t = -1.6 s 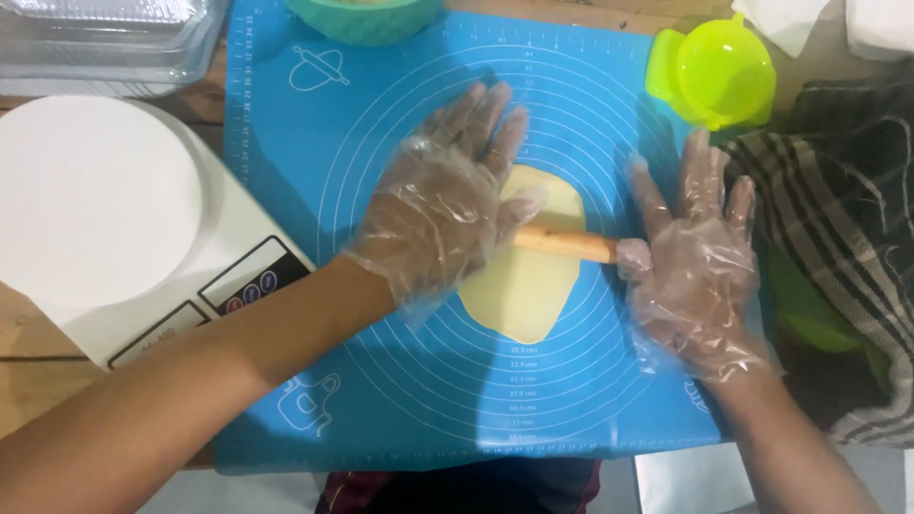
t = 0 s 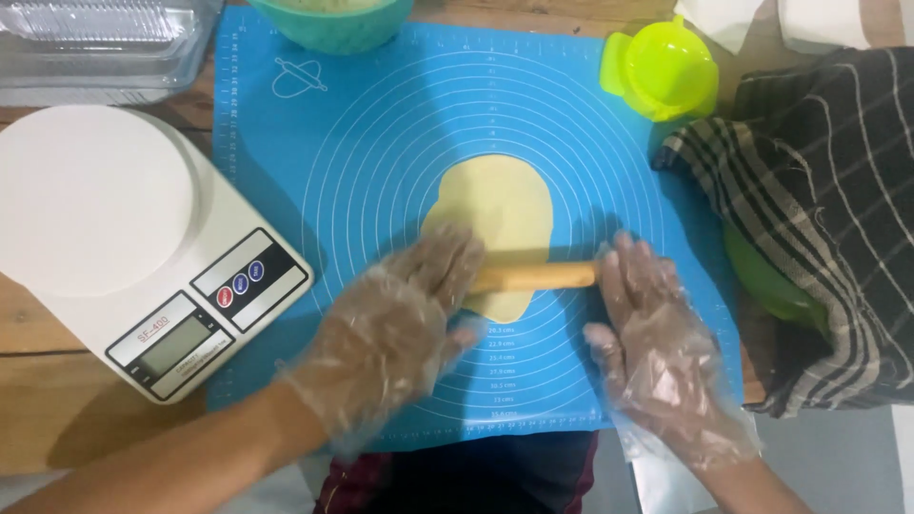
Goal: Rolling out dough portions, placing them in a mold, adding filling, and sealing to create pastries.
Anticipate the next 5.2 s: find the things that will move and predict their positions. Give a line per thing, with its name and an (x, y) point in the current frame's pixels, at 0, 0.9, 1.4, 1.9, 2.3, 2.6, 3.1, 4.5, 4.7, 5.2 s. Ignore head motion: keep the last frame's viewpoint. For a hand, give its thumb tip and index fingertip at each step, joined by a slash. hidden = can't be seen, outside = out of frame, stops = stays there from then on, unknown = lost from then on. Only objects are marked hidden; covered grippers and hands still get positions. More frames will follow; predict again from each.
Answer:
wooden rolling pin: (531, 277) (668, 252) (665, 234) (686, 252) stops
flat pale yellow dough: (490, 236) (495, 237) (496, 251) (520, 285) (506, 262) (501, 261) (497, 229) stops
left hand: (483, 329)/(484, 241) (488, 159)/(503, 154) (491, 187)/(519, 189) (475, 245)/(493, 245) (437, 203)/(452, 228) (454, 210)/(457, 223) (452, 165)/(451, 173) (479, 297)/(486, 235) (478, 302)/(489, 236) (471, 296)/(491, 232)
right hand: (655, 296)/(617, 249) (705, 326)/(709, 287) (672, 290)/(704, 247) (508, 310)/(500, 281) (575, 274)/(565, 251) (564, 267)/(550, 251) (568, 209)/(554, 189) (533, 209)/(534, 196) (525, 205)/(529, 188) (523, 205)/(516, 189)

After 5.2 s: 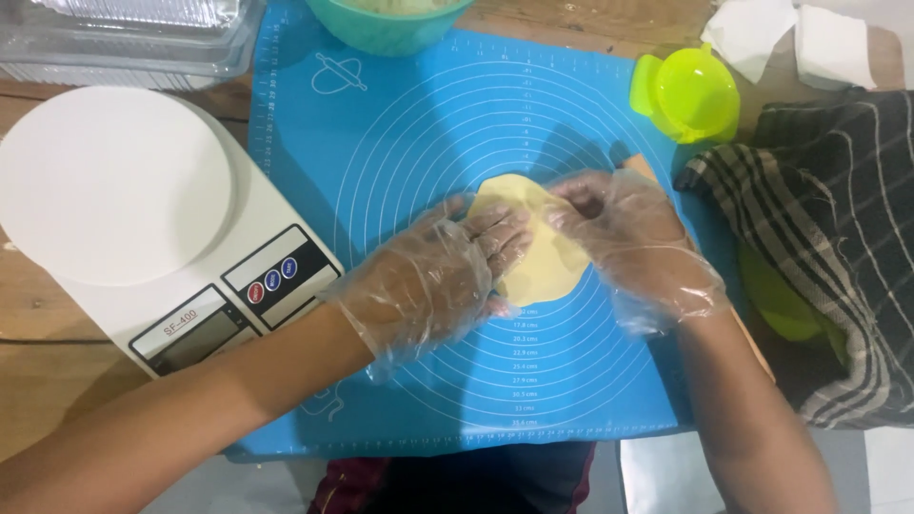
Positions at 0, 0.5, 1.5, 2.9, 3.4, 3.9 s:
wooden rolling pin: (708, 271) (708, 271) (706, 249) (565, 205) (571, 177) (570, 194)
left hand: (499, 302)/(519, 241) (503, 296)/(528, 232) (468, 228)/(473, 157) (586, 100)/(548, 8) (535, 153)/(512, 144) (581, 62)/(514, 39)
right hand: (554, 216)/(546, 199) (568, 197)/(565, 181) (688, 286)/(730, 251) (666, 137)/(670, 84) (689, 122)/(681, 119) (684, 118)/(657, 115)

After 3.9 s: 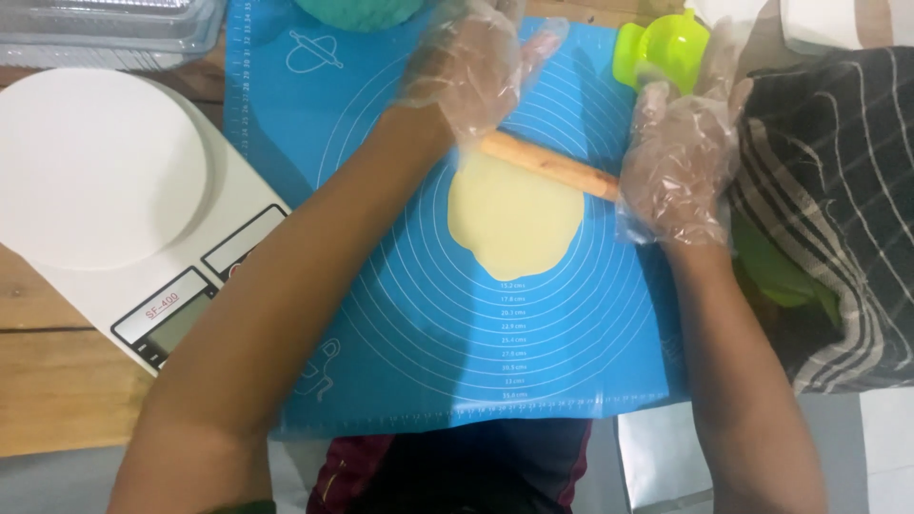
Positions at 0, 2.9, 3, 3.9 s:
wooden rolling pin: (548, 164) (539, 204) (536, 210) (516, 269)
left hand: (555, 30)/(484, 7) (526, 112)/(511, 27) (521, 127)/(507, 43) (471, 239)/(456, 167)
right hand: (662, 83)/(636, 82) (645, 164)/(630, 105) (602, 172)/(607, 123) (572, 271)/(588, 211)

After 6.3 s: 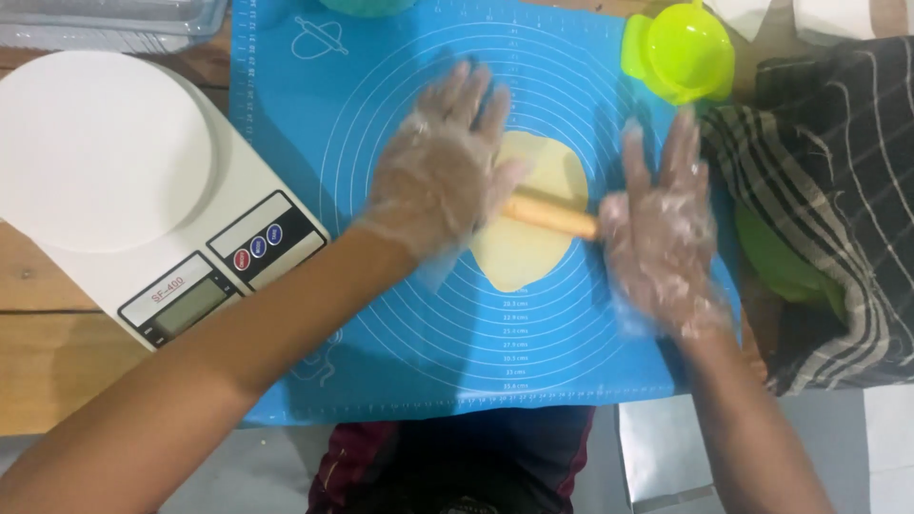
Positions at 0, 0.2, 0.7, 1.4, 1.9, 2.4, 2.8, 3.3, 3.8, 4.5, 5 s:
wooden rolling pin: (546, 214) (559, 172) (556, 187) (536, 278) (537, 160) (537, 166) (520, 187) (511, 216) (494, 253) (586, 257) (674, 209)
left hand: (529, 165)/(508, 83) (566, 72)/outside (542, 100)/(504, 28) (428, 290)/(480, 245) (466, 131)/(467, 110) (505, 70)/outside (459, 109)/(456, 57) (453, 181)/(437, 111) (433, 254)/(422, 178) (476, 141)/(451, 140) (500, 124)/(529, 122)
right hand: (612, 193)/(635, 129) (760, 76)/(748, 7) (721, 93)/(705, 60) (599, 293)/(601, 261) (582, 189)/(581, 156) (597, 132)/(607, 74) (580, 189)/(592, 129) (557, 249)/(576, 180) (562, 293)/(568, 227) (652, 311)/(653, 266) (691, 267)/(739, 219)

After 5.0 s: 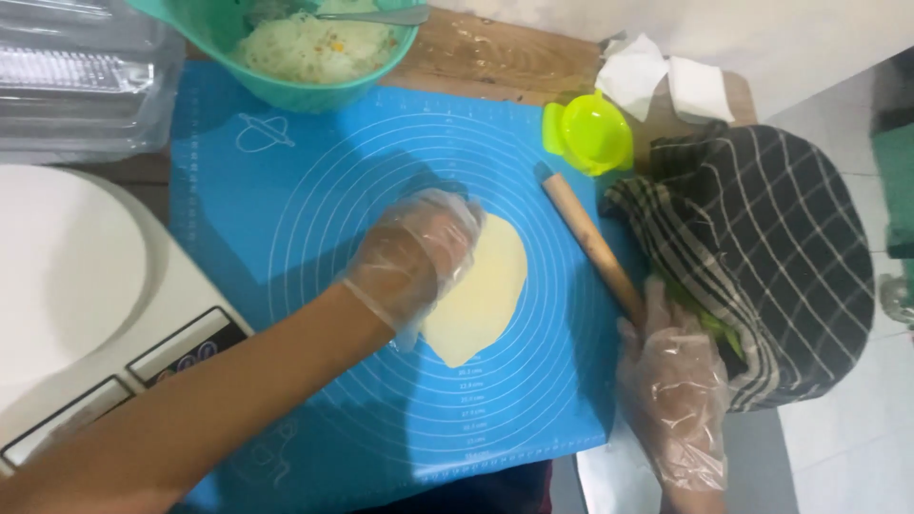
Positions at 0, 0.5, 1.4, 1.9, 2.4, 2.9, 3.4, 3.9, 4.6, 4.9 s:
wooden rolling pin: (603, 261) (648, 289) stops
flat pale yellow dough: (473, 287) (474, 280) (473, 287) (522, 283) (501, 300) (483, 313) (471, 290) (494, 325) (479, 201) (467, 184)
lime green pastry mold: (591, 134) (589, 129) (480, 137) (457, 196) (429, 252) stops
left hand: (442, 203)/(469, 202) (435, 181)/(416, 179) (451, 238)/(433, 231) (499, 273)/(484, 276) (492, 297)/(494, 294) (476, 275)/(479, 277) (471, 249)/(466, 226) (460, 331)/(479, 314) (458, 146)/(460, 166) (433, 125)/(438, 141)
right hand: (623, 322)/(656, 276) (623, 119)/(621, 116) (522, 118)/(508, 112) (495, 171)/(491, 152) (517, 365)/(549, 315) (527, 308)/(524, 276) (510, 285)/(518, 244) (520, 312)/(523, 293) (534, 169)/(522, 164) (516, 134)/(508, 134)

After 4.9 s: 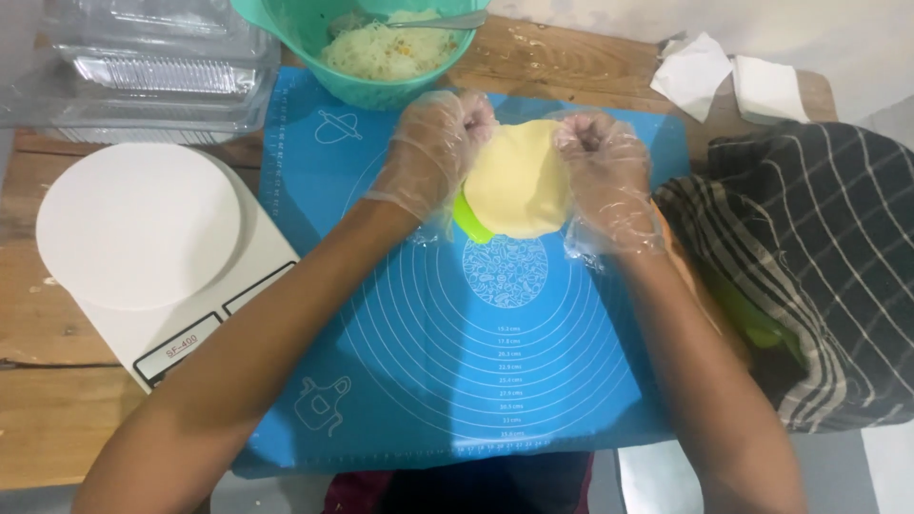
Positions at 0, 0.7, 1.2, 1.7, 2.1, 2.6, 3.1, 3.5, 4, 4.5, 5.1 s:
flat pale yellow dough: (516, 180) (533, 186) (512, 184) (506, 188) (507, 188) (508, 216) (511, 238) (508, 237) (513, 240) (510, 236) (506, 234)
lime green pastry mold: (473, 218) (473, 218) (473, 218) (473, 218) (473, 218) (477, 223) (483, 240) stops
left hand: (486, 123)/(489, 138) (498, 135)/(509, 126) (489, 145)/(487, 122) (477, 141)/(477, 125) (487, 145)/(479, 127) (496, 165)/(497, 149) (504, 186)/(509, 171) (501, 176)/(514, 172) (508, 184)/(514, 196) (481, 220)/(513, 171) (460, 219)/(508, 165)
right hand: (565, 132)/(557, 132) (559, 149)/(554, 145) (546, 141)/(543, 137) (544, 145)/(545, 139) (554, 134)/(543, 131) (530, 163)/(515, 160) (533, 183)/(520, 184) (532, 185)/(526, 179) (547, 160)/(527, 154) (555, 182)/(564, 172) (569, 230)/(552, 177)

